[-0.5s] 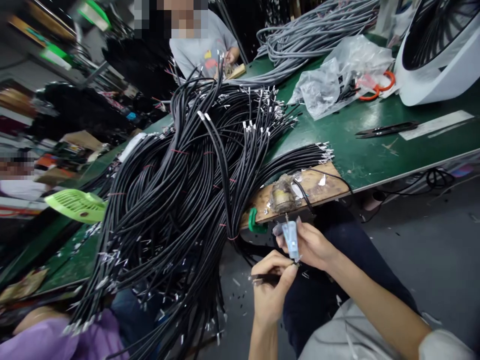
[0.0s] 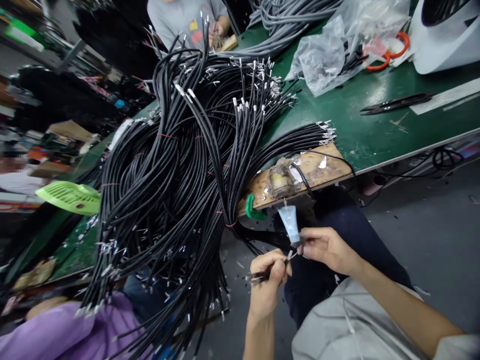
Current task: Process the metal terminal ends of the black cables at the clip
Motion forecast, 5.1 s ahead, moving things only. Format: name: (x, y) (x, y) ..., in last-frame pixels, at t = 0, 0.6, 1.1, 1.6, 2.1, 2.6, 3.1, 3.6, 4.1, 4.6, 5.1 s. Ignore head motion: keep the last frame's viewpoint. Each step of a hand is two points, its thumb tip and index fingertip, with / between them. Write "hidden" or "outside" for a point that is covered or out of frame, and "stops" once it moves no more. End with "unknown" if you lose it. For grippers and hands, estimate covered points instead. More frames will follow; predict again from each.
left hand: (281, 261)/(290, 277) (291, 269)/(299, 273) (293, 252)/(301, 252) (299, 263)/(307, 261) (297, 263)/(298, 260) (295, 254)/(298, 259) (298, 252)/(304, 262) (302, 256)/(303, 258) (292, 251)/(299, 268) (295, 253)/(300, 271) (293, 262)/(298, 271)
right hand: (301, 251)/(295, 250) (298, 213)/(301, 234) (290, 207)/(285, 222) (316, 233)/(314, 234) (300, 252)/(300, 255) (303, 247)/(298, 256) (301, 237)/(301, 242) (309, 243)/(310, 254) (302, 243)/(300, 231) (299, 259)/(296, 251) (302, 255)/(301, 262)

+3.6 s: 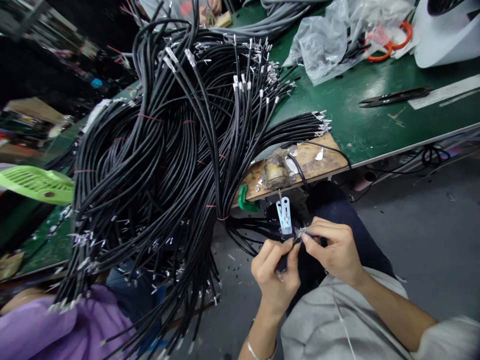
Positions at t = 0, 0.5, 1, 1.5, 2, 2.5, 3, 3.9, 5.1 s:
left hand: (295, 248)/(295, 249) (285, 243)/(292, 259) (288, 244)/(292, 262) (286, 253)/(290, 262) (280, 251)/(281, 254) (284, 240)/(285, 245) (286, 247)/(294, 252) (285, 246)/(283, 252) (289, 241)/(288, 256)
right hand: (302, 235)/(302, 245) (296, 234)/(293, 223) (292, 250)/(289, 243) (296, 246)/(294, 253) (287, 201)/(280, 217) (286, 202)/(274, 216) (300, 220)/(300, 225) (289, 235)/(290, 251) (286, 235)/(294, 241)

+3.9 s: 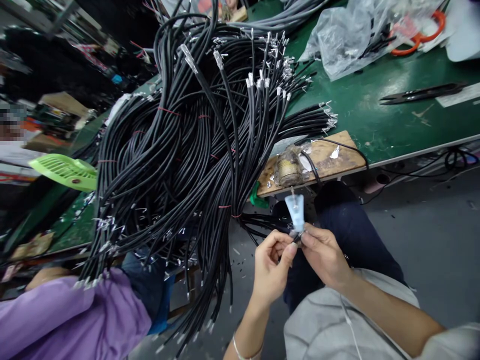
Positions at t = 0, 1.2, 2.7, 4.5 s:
black cable bundle with red tie: (236, 215) (237, 215) (238, 214) (246, 203)
left hand: (295, 244)/(292, 249) (299, 239)/(298, 253) (296, 240)/(296, 249) (244, 197)/(243, 189)
right hand: (301, 233)/(300, 249) (297, 233)/(304, 239) (288, 196)/(299, 217) (234, 235)/(238, 232)

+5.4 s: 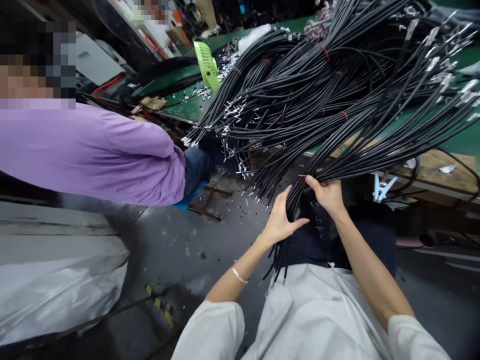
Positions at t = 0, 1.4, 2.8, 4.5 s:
black cable bundle with red tie: (305, 178) (261, 46) (307, 120) (340, 24)
black cable bundle with red tie: hidden hidden (348, 121) (307, 172)
left hand: (306, 217)/(293, 187) (236, 82)/(253, 106) (322, 152)/(313, 158) (309, 194)/(301, 190)
right hand: (305, 176)/(304, 177) (248, 198)/(249, 176) (430, 112)/(431, 92) (364, 169)/(360, 153)

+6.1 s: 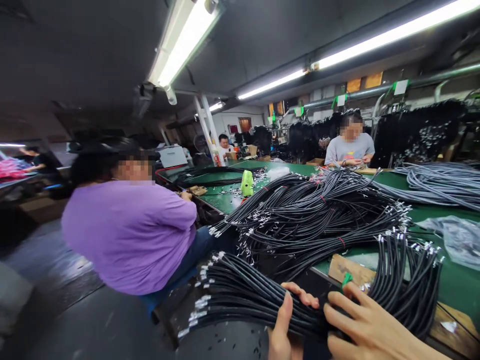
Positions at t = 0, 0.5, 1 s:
black cable bundle with red tie: (345, 325) (379, 305) (408, 163)
left hand: (288, 294)/(294, 295) (264, 247)/(268, 257) unknown
right hand: (324, 340)/(334, 346) (377, 318)/(382, 321) (393, 177)/(384, 165)

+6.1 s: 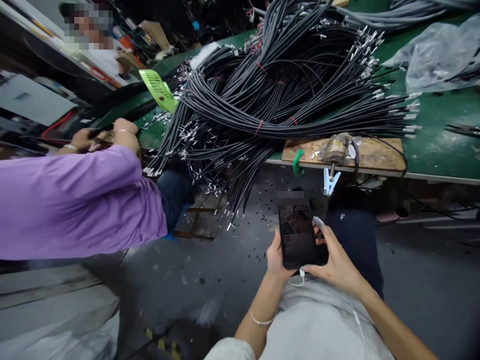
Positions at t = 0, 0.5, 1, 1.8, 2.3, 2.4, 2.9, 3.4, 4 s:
black smartphone: (297, 232) (312, 236) (314, 237) (312, 235) (311, 235) (311, 235) (311, 235) (312, 236) (315, 237)
left hand: (279, 226)/(310, 224) (293, 234)/(308, 225) (295, 235)/(308, 226) (291, 233)/(302, 223) (290, 230)/(307, 224) stops
right hand: (305, 262)/(315, 219) (315, 235)/(320, 214) (321, 234)/(323, 217) (311, 249)/(321, 211) (328, 245)/(321, 213) (328, 246)/(321, 213) (324, 247)/(321, 214) (320, 253)/(323, 218) (323, 258)/(326, 221)

